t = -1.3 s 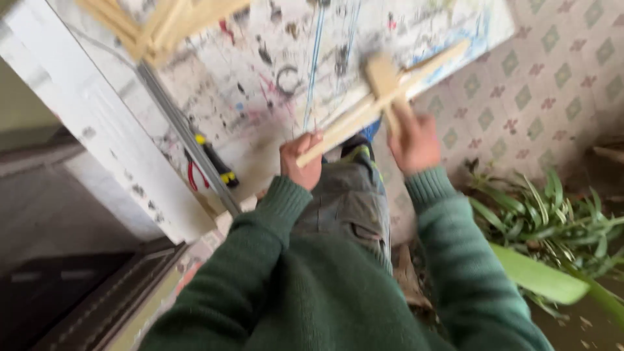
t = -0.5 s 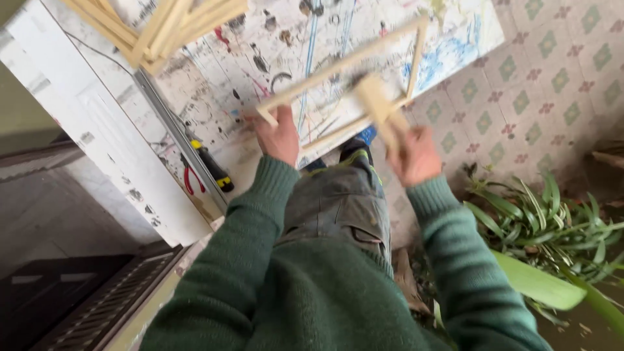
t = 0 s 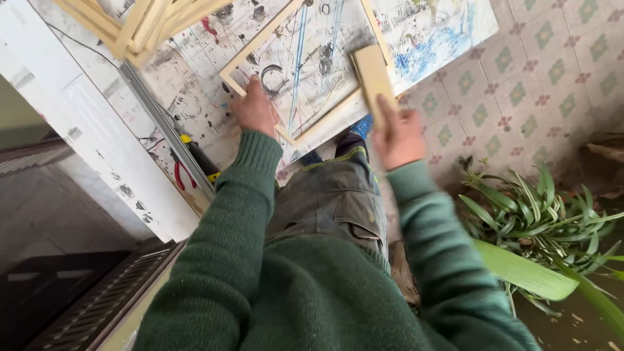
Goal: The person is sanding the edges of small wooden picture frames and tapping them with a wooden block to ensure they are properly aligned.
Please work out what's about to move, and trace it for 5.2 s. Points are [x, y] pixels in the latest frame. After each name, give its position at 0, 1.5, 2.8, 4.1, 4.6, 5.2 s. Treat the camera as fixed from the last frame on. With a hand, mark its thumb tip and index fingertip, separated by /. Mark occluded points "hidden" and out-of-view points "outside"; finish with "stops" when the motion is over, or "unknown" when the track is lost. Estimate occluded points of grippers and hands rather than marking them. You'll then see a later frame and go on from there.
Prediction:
rectangular wooden frame: [312, 59] [329, 73] [378, 138] [363, 110] [369, 117] [374, 119]
wooden sanding block: [374, 83] [421, 186] [370, 112] [364, 99] [373, 97] [322, 135]
left hand: [253, 77]/[260, 101] [280, 93]/[271, 85] [340, 176]/[335, 156] [317, 149]/[306, 147] stops
right hand: [375, 133]/[380, 103] [419, 223]/[425, 195] [375, 151]/[380, 122] [365, 142]/[372, 113] [376, 140]/[382, 118] [338, 176]/[338, 154]

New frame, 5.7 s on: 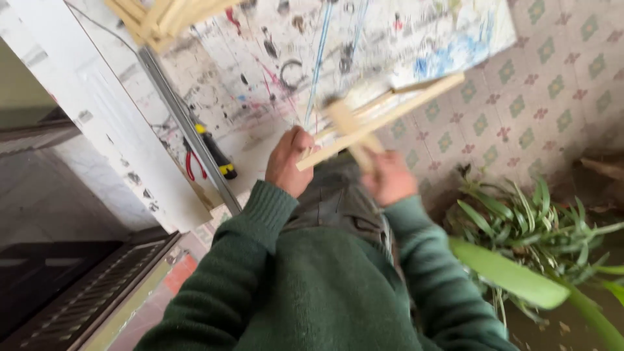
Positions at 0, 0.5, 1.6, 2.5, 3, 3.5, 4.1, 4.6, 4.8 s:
rectangular wooden frame: [371, 117] [368, 114] [302, 63] [298, 64] [298, 64] [298, 66] [296, 63] stops
wooden sanding block: [354, 134] [379, 124] [323, 147] [325, 147] [320, 157] [349, 103] [322, 131] [335, 128] [375, 112]
left hand: [317, 149]/[309, 147] [313, 145]/[307, 145] [284, 116]/[277, 108] [282, 117]/[276, 105] [282, 114]/[274, 106] [283, 115]/[274, 105] [282, 113]/[272, 106] stops
right hand: [368, 172]/[369, 146] [377, 168]/[376, 139] [337, 183]/[335, 158] [342, 185]/[339, 159] [323, 196]/[326, 172] [347, 150]/[352, 122] [344, 168]/[335, 142] [363, 161]/[351, 137] [396, 142]/[391, 118]

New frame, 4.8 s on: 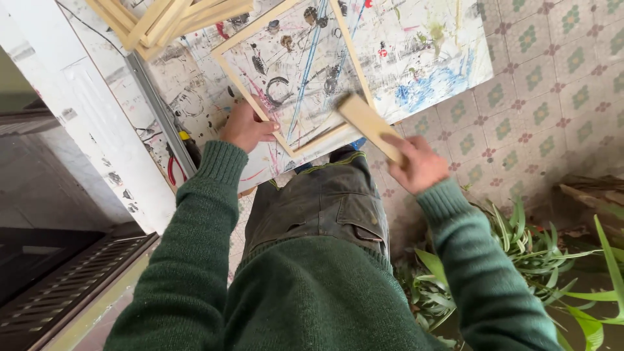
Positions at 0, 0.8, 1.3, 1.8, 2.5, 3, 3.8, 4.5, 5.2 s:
rectangular wooden frame: [293, 73] [302, 89] [326, 138] [339, 153] [345, 149] [349, 143] [349, 141] [346, 145] [344, 140]
wooden sanding block: [371, 128] [332, 150] [333, 156] [356, 155] [303, 150] [327, 156] [304, 148] [362, 144] [317, 131]
left hand: [276, 126]/[267, 119] [279, 143]/[266, 139] [285, 164]/[275, 164] [287, 168]/[280, 170] [289, 172]/[281, 167] [292, 174]/[285, 170] [291, 164]/[280, 164] [291, 166]/[278, 167] [285, 164]/[279, 163]
right hand: [391, 158]/[387, 135] [358, 184]/[347, 159] [347, 190]/[343, 164] [361, 190]/[362, 166] [319, 187]/[326, 166] [340, 194]/[341, 167] [315, 189]/[318, 168] [363, 181]/[368, 159] [323, 167]/[329, 146]

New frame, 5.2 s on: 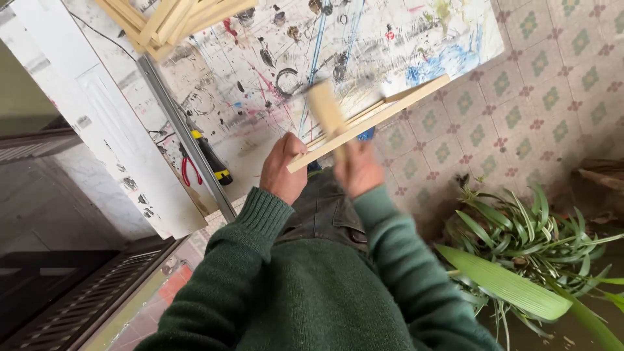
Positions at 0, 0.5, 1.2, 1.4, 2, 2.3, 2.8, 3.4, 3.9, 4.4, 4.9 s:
rectangular wooden frame: [361, 123] [350, 109] [308, 67] [307, 65] [300, 91] [302, 102] [310, 154] [370, 138] [388, 138] [399, 120] [398, 122]
wooden sanding block: [331, 119] [323, 124] [379, 123] [338, 119] [459, 221] [423, 216] [415, 208] [407, 161] [402, 120] [370, 144] [401, 119]
left hand: [303, 150]/[297, 149] [305, 145]/[296, 143] [292, 119]/[282, 115] [292, 119]/[282, 111] [272, 113]/[251, 107] [255, 61]/[247, 49] [253, 168]/[251, 163] [314, 173]/[313, 166] [327, 167]/[325, 159] [328, 158]/[323, 158] [331, 160]/[321, 160]
right hand: [338, 155]/[343, 133] [341, 157]/[343, 132] [389, 161]/[390, 136] [349, 159]/[350, 133] [449, 253]/[465, 229] [418, 250]/[428, 226] [412, 244]/[422, 218] [419, 193]/[415, 165] [408, 157]/[413, 135] [381, 181]/[380, 154] [397, 162]/[401, 138]

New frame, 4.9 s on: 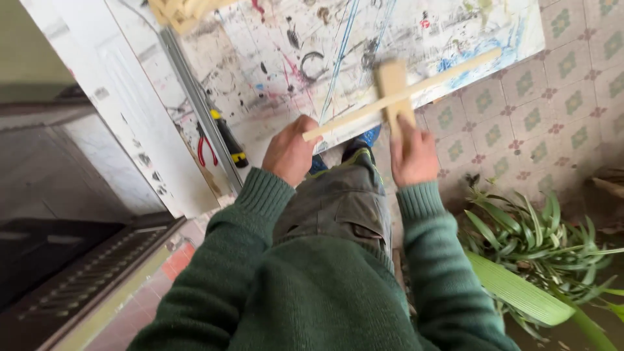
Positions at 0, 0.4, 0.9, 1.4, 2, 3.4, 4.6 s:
rectangular wooden frame: [392, 99] [398, 100] [395, 96] [399, 92] [396, 88] [391, 89] [338, 51]
wooden sanding block: [397, 99] [390, 103] [370, 89] [345, 95] [336, 141] [383, 83] [384, 100]
left hand: [319, 135]/[308, 134] [318, 136]/[309, 133] [315, 133]/[307, 131] [316, 133]/[307, 129] [317, 131]/[307, 128] [314, 131]/[306, 131] [288, 98]/[281, 87]
right hand: [388, 145]/[395, 120] [381, 148]/[387, 124] [370, 131]/[381, 109] [345, 141]/[353, 117] [338, 177]/[341, 155] [381, 128]/[392, 104] [382, 145]/[385, 121]

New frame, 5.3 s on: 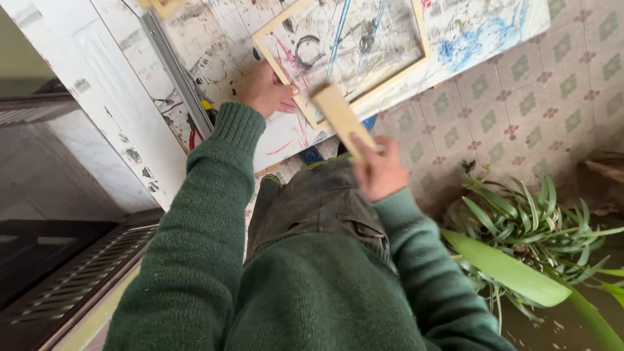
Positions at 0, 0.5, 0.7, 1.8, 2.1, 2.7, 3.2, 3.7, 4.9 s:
rectangular wooden frame: [341, 47] [338, 53] [342, 52] [342, 55] [331, 52] [327, 57] [327, 59] [328, 56] [345, 74]
wooden sanding block: [344, 122] [365, 126] [362, 81] [387, 109] [338, 119] [386, 121] [392, 110] [397, 96] [357, 80]
left hand: [295, 91]/[291, 80] [291, 91]/[289, 78] [293, 91]/[291, 79] [294, 98]/[291, 88] [284, 96]/[277, 83] [279, 101]/[274, 94] [278, 102]/[271, 93] [278, 101]/[271, 95] [290, 120]/[283, 120]
right hand: [356, 161]/[355, 136] [375, 161]/[379, 137] [361, 128]/[371, 102] [383, 150]/[390, 128] [351, 159]/[350, 134] [404, 154]/[400, 131] [413, 145]/[407, 120] [418, 133]/[413, 105] [369, 117]/[375, 90]

